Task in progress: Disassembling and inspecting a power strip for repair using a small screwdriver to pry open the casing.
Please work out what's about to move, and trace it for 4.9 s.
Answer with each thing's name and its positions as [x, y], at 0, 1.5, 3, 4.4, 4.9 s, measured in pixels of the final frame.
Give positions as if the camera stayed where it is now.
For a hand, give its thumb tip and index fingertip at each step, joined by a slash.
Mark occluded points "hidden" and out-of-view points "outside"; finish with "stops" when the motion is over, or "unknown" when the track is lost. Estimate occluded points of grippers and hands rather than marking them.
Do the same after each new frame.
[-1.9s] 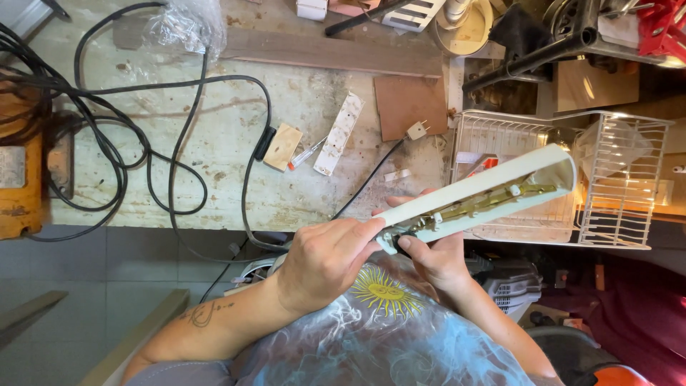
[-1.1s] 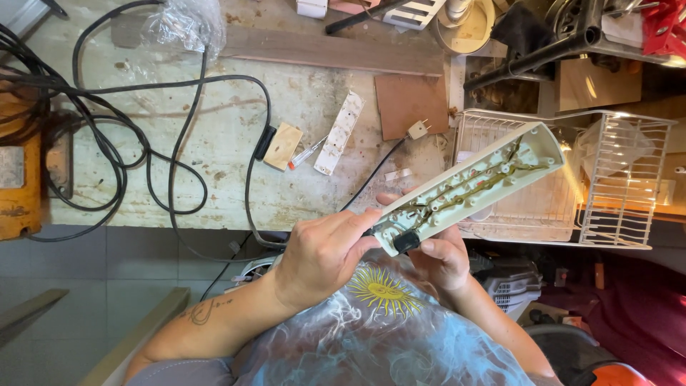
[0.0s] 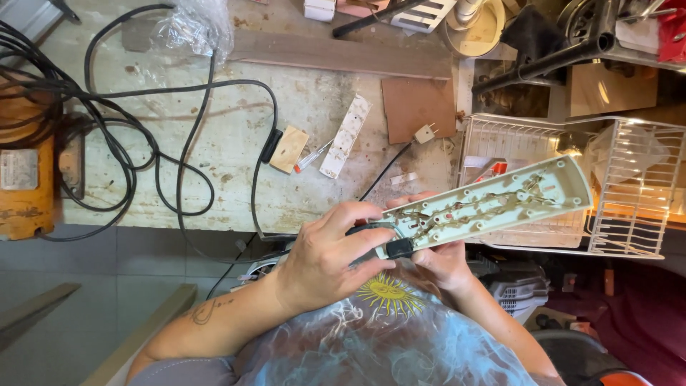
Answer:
open white power strip casing: [482, 208] [476, 314] [478, 258] [472, 238] [471, 229]
left hand: [392, 261]/[392, 238] [373, 257]/[381, 261] [377, 244]/[388, 241] [380, 259]/[395, 229] [383, 257]/[394, 224]
right hand: [412, 262]/[413, 199] [422, 282]/[420, 247] [392, 267]/[421, 217] [396, 267]/[415, 211] [397, 263]/[417, 204]

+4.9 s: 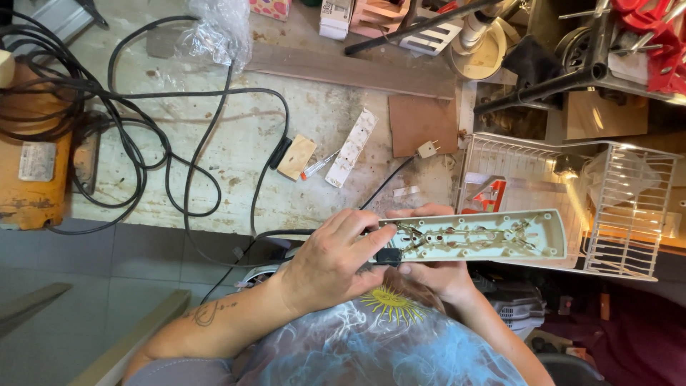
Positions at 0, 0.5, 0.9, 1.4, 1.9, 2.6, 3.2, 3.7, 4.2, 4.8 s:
open white power strip casing: [472, 237] [462, 229] [477, 233] [478, 238] [485, 261] [466, 256] [474, 252] [479, 248] [479, 257] [473, 263]
small clear screwdriver with orange cap: [319, 164] [319, 164] [319, 164] [326, 160] [334, 224] [349, 259] [363, 255] [369, 251] [363, 254] [368, 239]
left hand: [386, 260]/[398, 228] [389, 258]/[386, 233] [293, 146]/[281, 140] [317, 173]/[313, 166] [331, 238]/[344, 217] [336, 277]/[346, 252] [353, 275]/[360, 246] [339, 259]/[364, 243] [339, 269]/[356, 247] [332, 218]/[355, 233]
right hand: [399, 268]/[420, 213] [399, 266]/[416, 215] [414, 250]/[437, 206] [413, 256]/[437, 213] [412, 273]/[445, 231] [399, 265]/[423, 226] [403, 262]/[430, 222] [408, 258]/[434, 215] [407, 267]/[411, 215] [421, 279]/[426, 236]

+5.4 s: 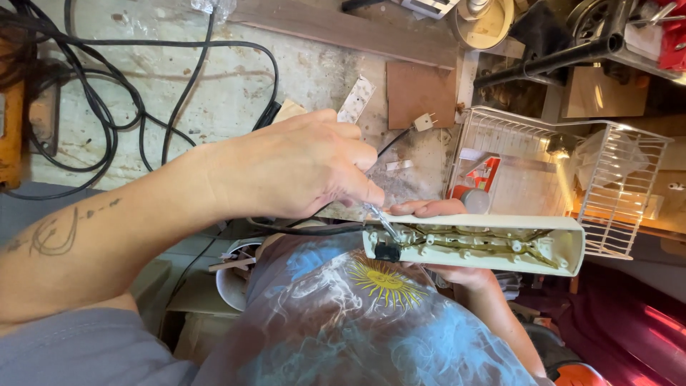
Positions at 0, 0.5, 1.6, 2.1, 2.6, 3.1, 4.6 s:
open white power strip casing: [474, 243] [473, 243] [473, 225] [462, 213] [449, 201] [452, 187] [446, 193]
small clear screwdriver with orange cap: [373, 211] [384, 214] [382, 207] [292, 132] [297, 138] stops
left hand: [354, 195]/[363, 215] [367, 174]/[394, 216] [378, 210]/[345, 195] [288, 135]/[285, 132] [385, 203]/[394, 174] [408, 212]/[408, 186] [408, 219]/[404, 211]
right hand: [423, 260]/[423, 215] [414, 264]/[421, 217] [412, 256]/[425, 205] [406, 249]/[418, 196] [397, 241]/[407, 184] [434, 194]/[436, 176] [445, 190]/[446, 190]

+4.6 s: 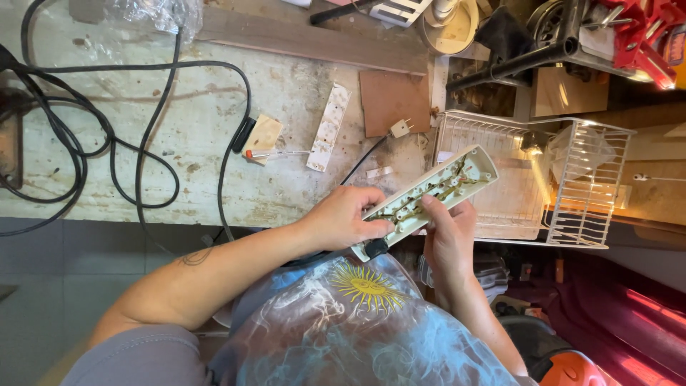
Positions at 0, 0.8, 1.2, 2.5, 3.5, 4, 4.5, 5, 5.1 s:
open white power strip casing: [424, 200] [423, 203] [423, 202] [406, 213] [429, 228] [434, 232] [434, 229] [431, 223] [438, 217]
left hand: [388, 230]/[384, 221] [387, 231]/[381, 220] [388, 230]/[382, 219] [403, 221]/[386, 213] [425, 239]/[417, 222] [433, 237]/[418, 227] [432, 235]/[421, 228] [429, 233]/[423, 218] [433, 227]/[425, 212]
right hand: [423, 197]/[425, 197] [420, 210]/[425, 203] [420, 200]/[423, 192] [453, 200]/[460, 197] [471, 241]/[498, 223] [489, 235]/[493, 234] [487, 230]/[493, 231] [481, 227]/[485, 222] [492, 221]/[497, 201]

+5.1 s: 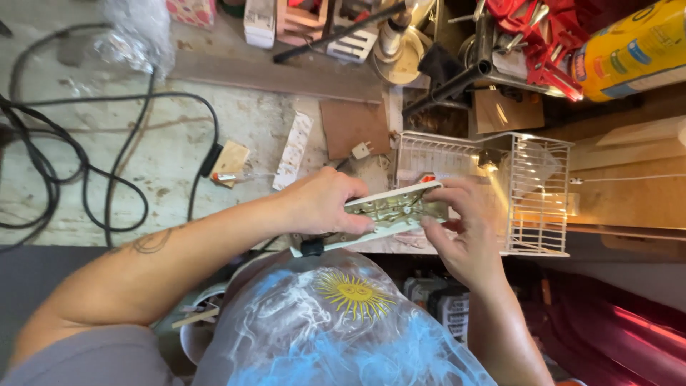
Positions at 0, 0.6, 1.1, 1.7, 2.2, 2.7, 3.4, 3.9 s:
open white power strip casing: [373, 216] [366, 226] [360, 228] [365, 231] [371, 224] stops
left hand: [366, 223]/[362, 212] [367, 236]/[373, 221] [348, 237]/[364, 221] [352, 241]/[365, 215] [361, 236]/[382, 233] [371, 243]/[380, 199] [387, 225]/[381, 218] [389, 216]/[384, 217]
right hand: [423, 217]/[426, 198] [395, 228]/[394, 225] [390, 231]/[387, 227] [416, 238]/[421, 230] [421, 227]/[432, 223] [413, 227]/[434, 201] [407, 219]/[415, 185] [425, 208]/[420, 179]

